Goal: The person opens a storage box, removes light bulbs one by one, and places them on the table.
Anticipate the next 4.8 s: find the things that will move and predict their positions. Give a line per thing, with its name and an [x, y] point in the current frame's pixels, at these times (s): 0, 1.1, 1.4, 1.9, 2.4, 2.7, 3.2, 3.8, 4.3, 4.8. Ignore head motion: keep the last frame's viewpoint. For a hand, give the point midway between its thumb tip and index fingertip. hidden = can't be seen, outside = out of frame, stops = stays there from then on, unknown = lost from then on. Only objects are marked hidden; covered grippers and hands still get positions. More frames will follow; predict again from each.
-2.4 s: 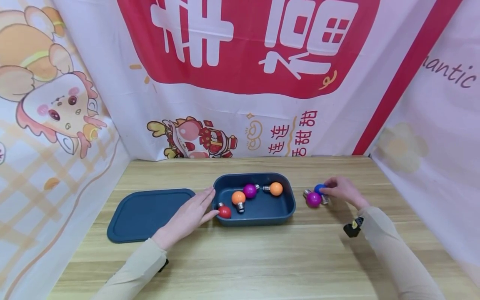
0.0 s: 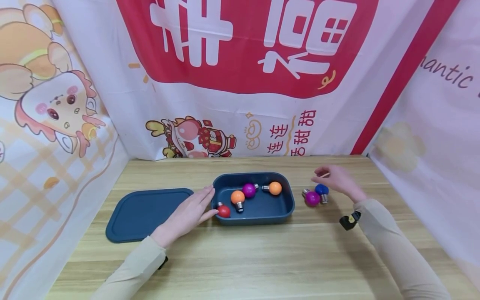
orange light bulb: [274, 188] [274, 188] [274, 188] [273, 189] [273, 189] [272, 191] [271, 195] [270, 194] [277, 188] [286, 183]
right hand: [309, 176] [276, 178] [269, 180] [267, 182] [266, 184] [267, 188] [268, 195] [267, 193] [272, 189] [281, 183]

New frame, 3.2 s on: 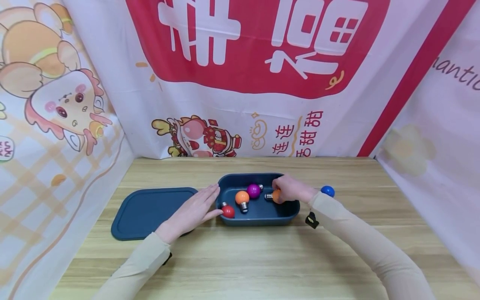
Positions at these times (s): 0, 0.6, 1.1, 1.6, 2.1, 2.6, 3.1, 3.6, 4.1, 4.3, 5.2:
orange light bulb: [276, 196] [275, 195] [282, 190] [292, 184] [307, 179] [323, 181] [335, 184] [345, 189] [345, 197] [345, 198] [341, 199]
right hand: [273, 196] [272, 194] [277, 190] [287, 184] [302, 180] [318, 183] [330, 185] [340, 190] [341, 199] stops

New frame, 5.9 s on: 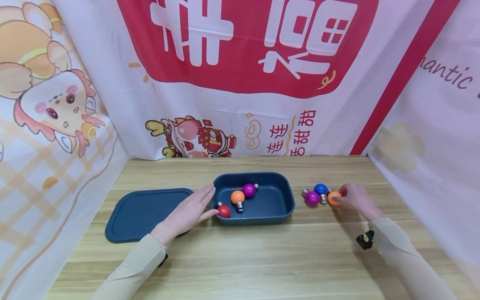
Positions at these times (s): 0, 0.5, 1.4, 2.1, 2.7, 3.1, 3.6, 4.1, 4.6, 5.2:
right hand: [332, 198] [334, 197] [333, 199] [332, 202] [333, 200] [334, 192] [321, 183] [304, 181] [288, 181] [271, 183]

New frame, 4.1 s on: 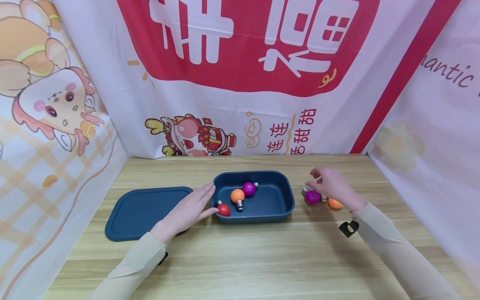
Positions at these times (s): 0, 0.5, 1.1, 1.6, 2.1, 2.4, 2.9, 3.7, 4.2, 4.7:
right hand: [304, 180] [288, 180] [271, 182] [264, 183] [255, 184] [252, 186] [246, 188] [245, 189] [242, 190] [247, 188]

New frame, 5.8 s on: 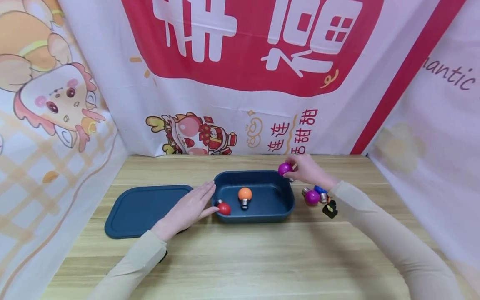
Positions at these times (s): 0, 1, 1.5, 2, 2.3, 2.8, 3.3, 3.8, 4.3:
purple light bulb: [286, 171] [326, 173] [336, 180] [339, 187] stops
right hand: [281, 171] [320, 173] [332, 180] [335, 186] stops

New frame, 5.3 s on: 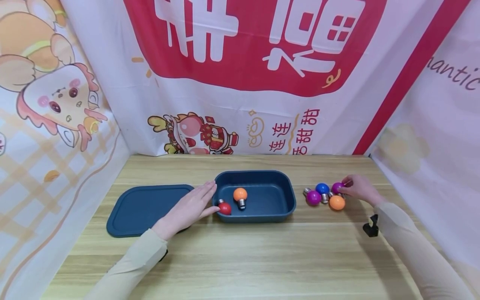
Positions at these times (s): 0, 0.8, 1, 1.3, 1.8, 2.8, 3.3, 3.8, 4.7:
purple light bulb: [338, 188] [340, 190] [340, 191] [340, 190] [341, 192] [344, 192] [347, 193] [348, 194] [350, 197]
right hand: [336, 187] [337, 189] [337, 189] [337, 190] [339, 191] [342, 188] [344, 185] [345, 186] [346, 193]

